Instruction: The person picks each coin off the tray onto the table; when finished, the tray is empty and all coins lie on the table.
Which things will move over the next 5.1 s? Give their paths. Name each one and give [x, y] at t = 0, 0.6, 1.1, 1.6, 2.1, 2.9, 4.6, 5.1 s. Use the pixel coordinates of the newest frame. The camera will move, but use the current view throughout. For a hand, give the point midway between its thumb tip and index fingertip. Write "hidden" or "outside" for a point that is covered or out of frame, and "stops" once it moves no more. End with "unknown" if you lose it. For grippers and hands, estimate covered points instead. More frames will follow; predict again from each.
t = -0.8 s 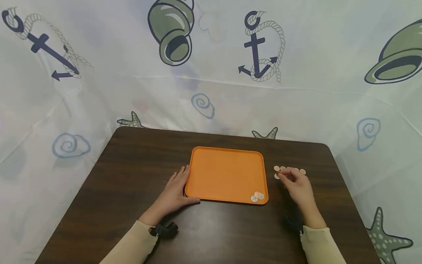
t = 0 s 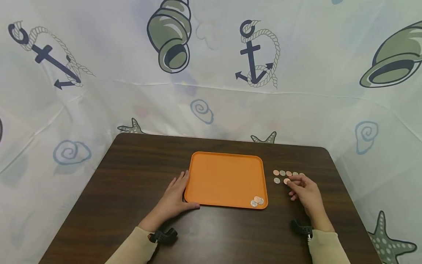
silver coin: [260, 201] [260, 201] [260, 201] [260, 201] [260, 201] hidden hidden [294, 181]
right hand: [281, 179] [281, 180] [278, 182] [279, 180] [274, 179] [255, 200] [279, 184] [288, 180]

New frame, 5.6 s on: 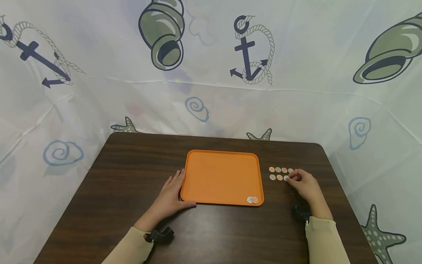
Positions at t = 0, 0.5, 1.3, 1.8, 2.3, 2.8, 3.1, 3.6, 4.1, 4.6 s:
copper coin: [255, 200] [255, 200] [255, 200] [255, 200] hidden hidden hidden [292, 172] [293, 177] [293, 177]
right hand: [282, 178] [282, 177] [279, 172] [248, 192] [245, 198] [246, 198] [252, 189] [285, 171] [287, 173] [286, 175]

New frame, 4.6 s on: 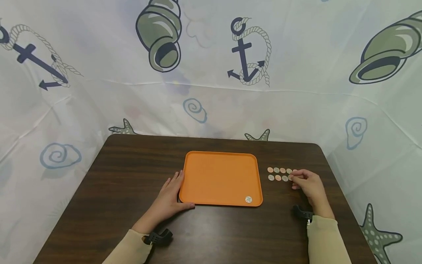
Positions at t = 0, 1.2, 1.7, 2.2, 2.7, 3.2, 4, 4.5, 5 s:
silver coin: [249, 199] [249, 199] [249, 199] [249, 199] [248, 200] [248, 200] hidden hidden [301, 180]
right hand: [284, 175] [297, 168] [284, 167] [239, 195] [241, 199] [242, 200] [245, 199] [268, 182] [295, 179]

